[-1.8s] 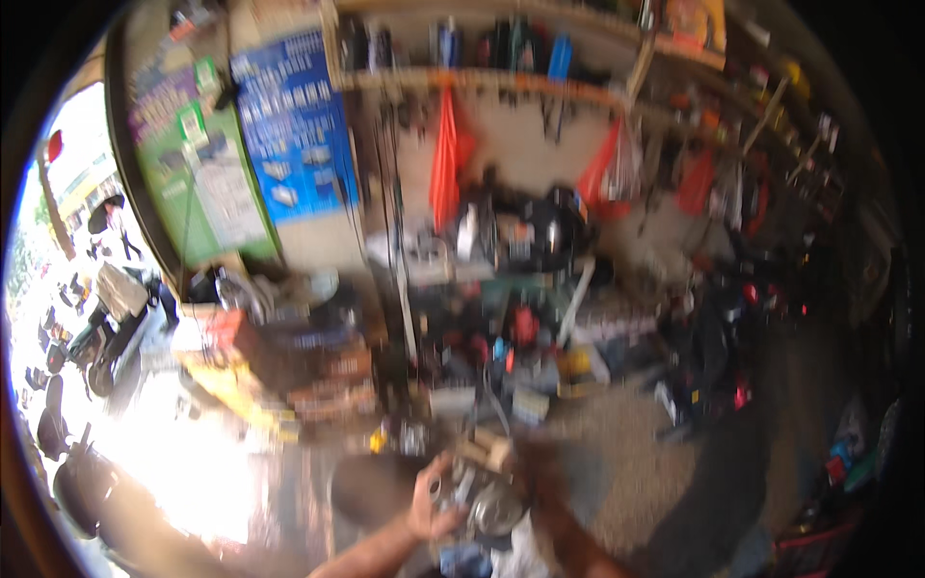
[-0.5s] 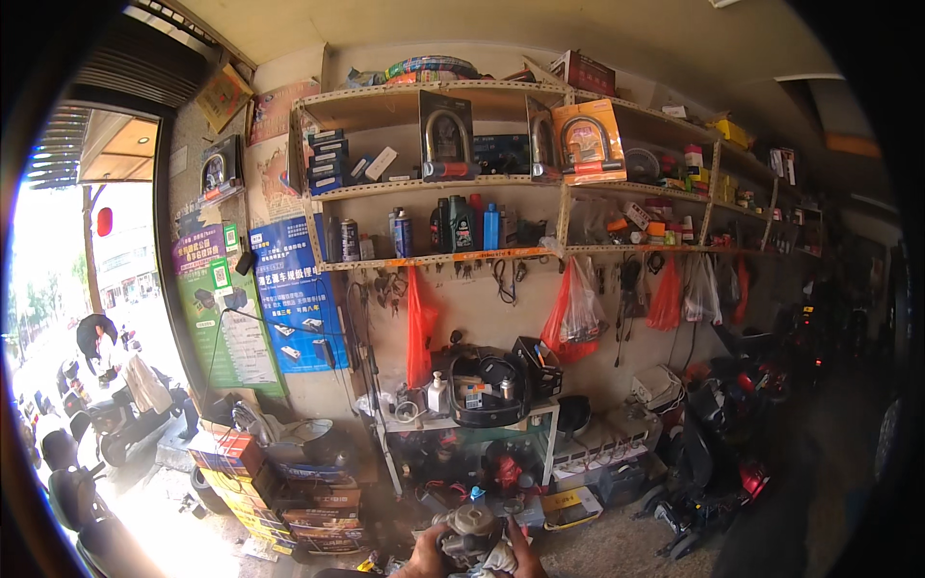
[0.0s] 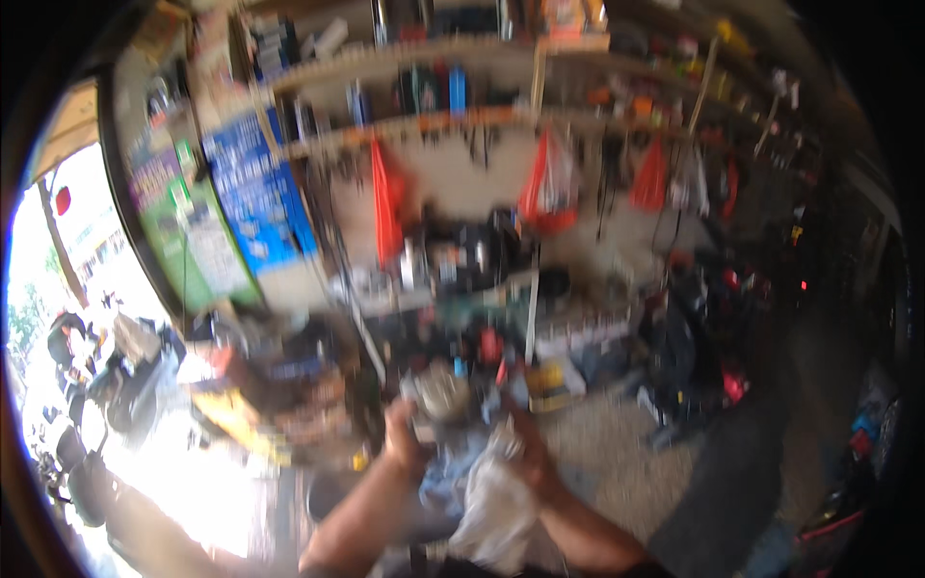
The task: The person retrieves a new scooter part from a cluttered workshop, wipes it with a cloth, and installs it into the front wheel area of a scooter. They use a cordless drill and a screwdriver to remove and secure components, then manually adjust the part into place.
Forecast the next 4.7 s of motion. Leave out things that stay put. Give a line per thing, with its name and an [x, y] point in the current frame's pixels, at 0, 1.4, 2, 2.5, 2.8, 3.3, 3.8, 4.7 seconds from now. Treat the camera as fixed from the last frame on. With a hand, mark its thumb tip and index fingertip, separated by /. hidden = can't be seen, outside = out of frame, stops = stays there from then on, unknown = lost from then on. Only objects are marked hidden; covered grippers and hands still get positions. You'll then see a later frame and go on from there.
metal carburetor: [441, 400] [273, 503] [196, 531] [162, 488] [156, 474] [142, 470] [130, 482] [156, 558]
white and blue cloth: [484, 499] [394, 467] [339, 476] hidden hidden hidden hidden hidden
left hand: [406, 396]/[441, 373] [254, 511]/[255, 496] [185, 536]/[187, 537] [153, 492]/[155, 495] [148, 477]/[151, 479] [139, 472]/[141, 479] [131, 482]/[133, 491] [159, 557]/[163, 564]
right hand: [493, 467]/[506, 402] [402, 402]/[398, 389] [348, 498]/[354, 497] [180, 451]/[185, 453] [160, 445]/[165, 449] [133, 439]/[138, 445] [130, 454]/[136, 458] [139, 479]/[143, 481]

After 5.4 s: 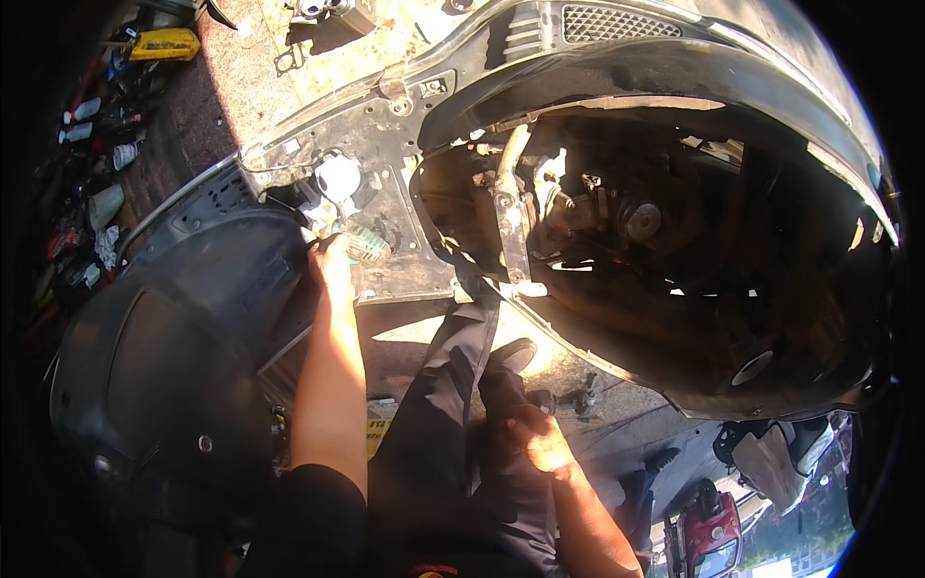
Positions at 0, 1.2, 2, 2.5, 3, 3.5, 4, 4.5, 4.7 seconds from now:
teal cordless drill: [358, 243] [598, 432] [711, 304] [730, 302] [714, 296] [733, 294] [731, 288] [717, 292] [721, 296]
left hand: [341, 233]/[339, 229] [541, 406]/[558, 377] [641, 227]/[639, 230] [641, 224]/[632, 226] [652, 211]/[656, 221] [669, 215]/[659, 223] [642, 203]/[618, 191] [602, 187]/[583, 187] [604, 191]/[587, 192]
right hand: [510, 423]/[505, 415] [551, 459]/[578, 409] [661, 306]/[661, 290] [678, 293]/[677, 265] [673, 297]/[694, 284] [684, 289]/[689, 260] [680, 297]/[692, 254] [667, 295]/[671, 265] [669, 301]/[676, 268]

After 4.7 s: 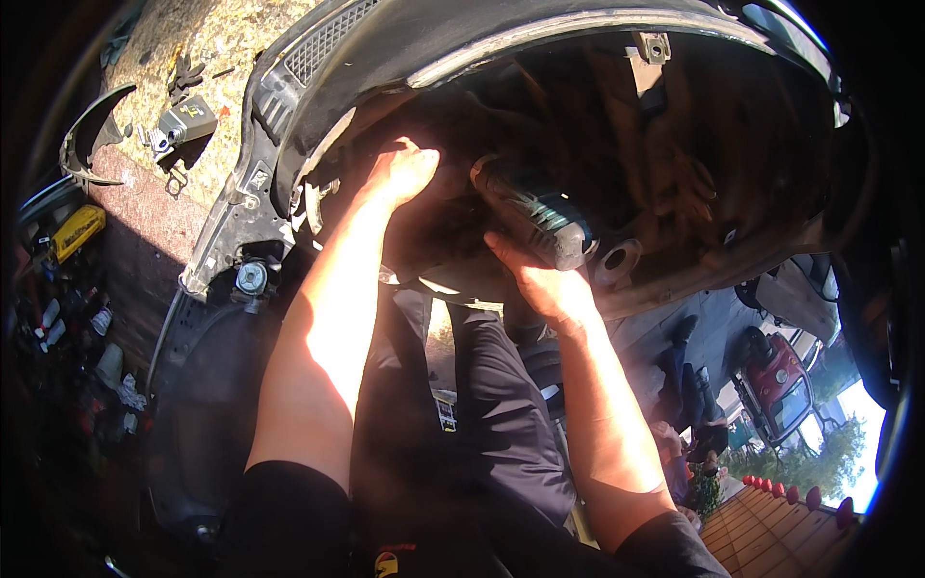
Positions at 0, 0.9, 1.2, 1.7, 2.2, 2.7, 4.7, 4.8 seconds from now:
teal cordless drill: [535, 217] [536, 216] [514, 245] [536, 236] [454, 276] [478, 338] [537, 284] [537, 284]
left hand: [426, 163]/[418, 169] [408, 162]/[399, 170] [413, 166]/[407, 173] [411, 167]/[405, 173] [411, 156]/[405, 166] [439, 156]/[425, 140] [455, 322]/[446, 310] [478, 329]/[475, 315]
right hand: [498, 240]/[501, 203] [491, 234]/[501, 220] [476, 245]/[490, 224] [492, 254]/[501, 238] [431, 284]/[447, 264] [485, 352]/[486, 328] [573, 333]/[575, 331] [573, 334]/[574, 330]

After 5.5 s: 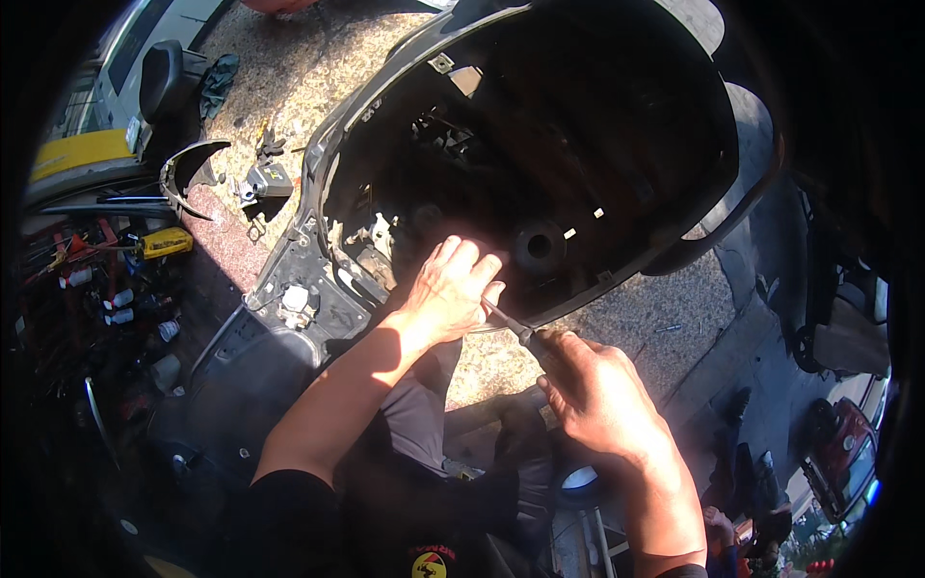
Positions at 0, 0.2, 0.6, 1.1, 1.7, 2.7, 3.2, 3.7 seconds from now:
wooden-handled screwdriver: [526, 337] [538, 254] [528, 215] [524, 239] [495, 248] [465, 270] [458, 258] [442, 337]
left hand: [489, 287]/[495, 258] [431, 236]/[410, 197] [445, 229]/[428, 198] [458, 230]/[441, 204] [451, 232]/[442, 216] [422, 222]/[419, 220] [418, 275]/[414, 272] [393, 241]/[398, 241]
right hand: [553, 384]/[549, 340] [538, 248]/[543, 242] [501, 202]/[519, 199] [498, 229]/[509, 226] [478, 228]/[489, 231] [465, 255]/[486, 244] [469, 234]/[483, 223] [470, 398]/[482, 360]

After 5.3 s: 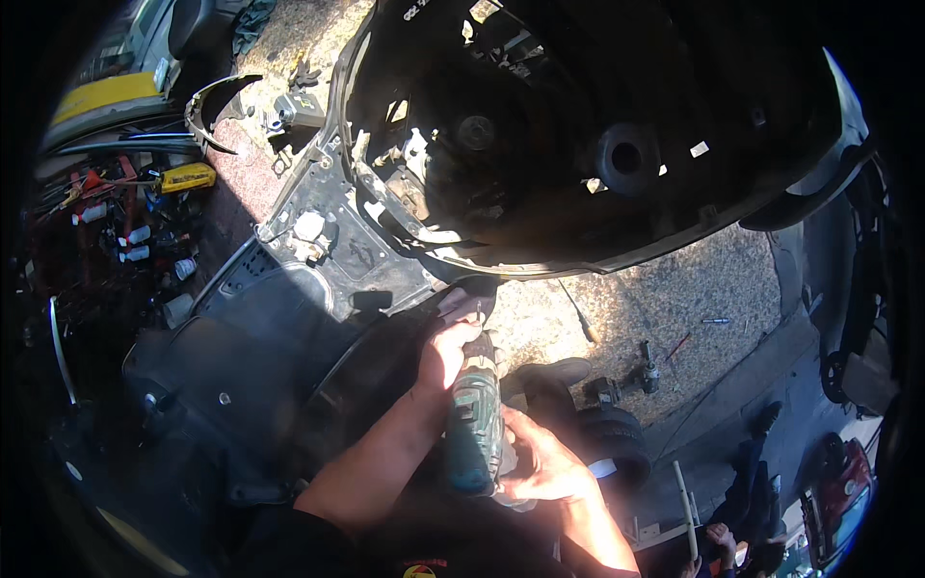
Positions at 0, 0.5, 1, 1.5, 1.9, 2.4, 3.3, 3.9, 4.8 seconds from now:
teal cordless drill: [476, 419] [527, 283] [515, 271] [515, 261] [538, 253] [536, 251] [516, 253] [483, 235] [477, 241]
left hand: [471, 324]/[488, 326] [486, 198]/[494, 204] [480, 203]/[489, 208] [459, 199]/[482, 202] [457, 185]/[490, 182] [454, 182]/[488, 179] [450, 170]/[466, 182] [462, 135]/[457, 141] [457, 131]/[451, 139]
right hand: [496, 495]/[491, 416] [478, 295]/[494, 270] [462, 267]/[480, 249] [453, 259]/[472, 242] [462, 253]/[477, 236] [459, 250]/[475, 236] [455, 254]/[471, 230] [448, 259]/[479, 248] [450, 262]/[491, 246]

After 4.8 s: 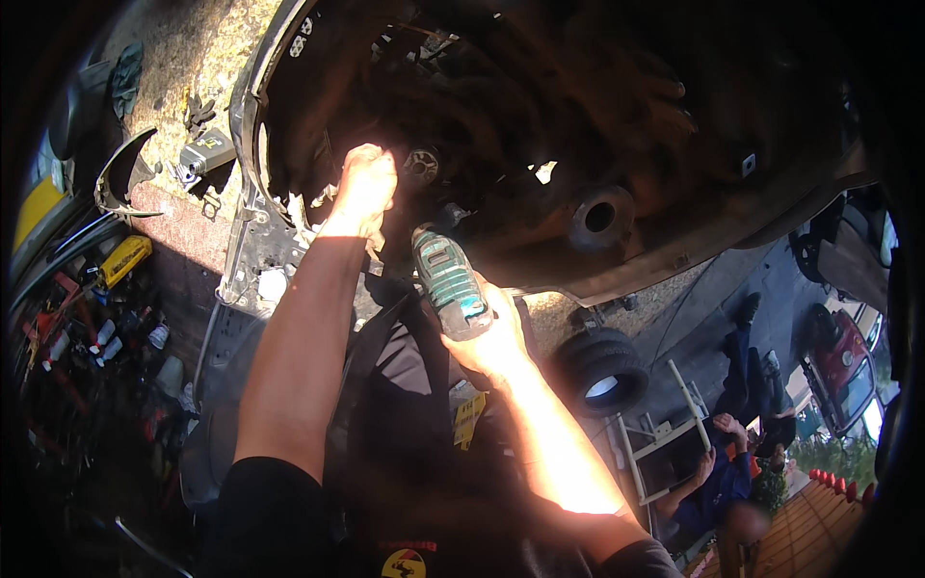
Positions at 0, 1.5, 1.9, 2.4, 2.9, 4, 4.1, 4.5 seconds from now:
teal cordless drill: [451, 283] [572, 344] [572, 312] [568, 277] hidden hidden hidden hidden
small dark engine part: hidden [366, 149] [352, 148] [316, 190] [319, 292] hidden hidden hidden
left hand: [389, 152]/[385, 166] [357, 132]/[355, 137] [349, 133]/[344, 131] [304, 190]/[301, 184] [330, 284]/[333, 283] [414, 198]/[404, 192] [422, 195]/[415, 192] [437, 199]/[434, 194]
right hand: [430, 308]/[461, 270] [567, 363]/[568, 358] [569, 333]/[583, 319] [579, 308]/[589, 284] [461, 279]/[459, 254] [440, 194]/[461, 189] [438, 193]/[460, 186] [452, 201]/[467, 193]

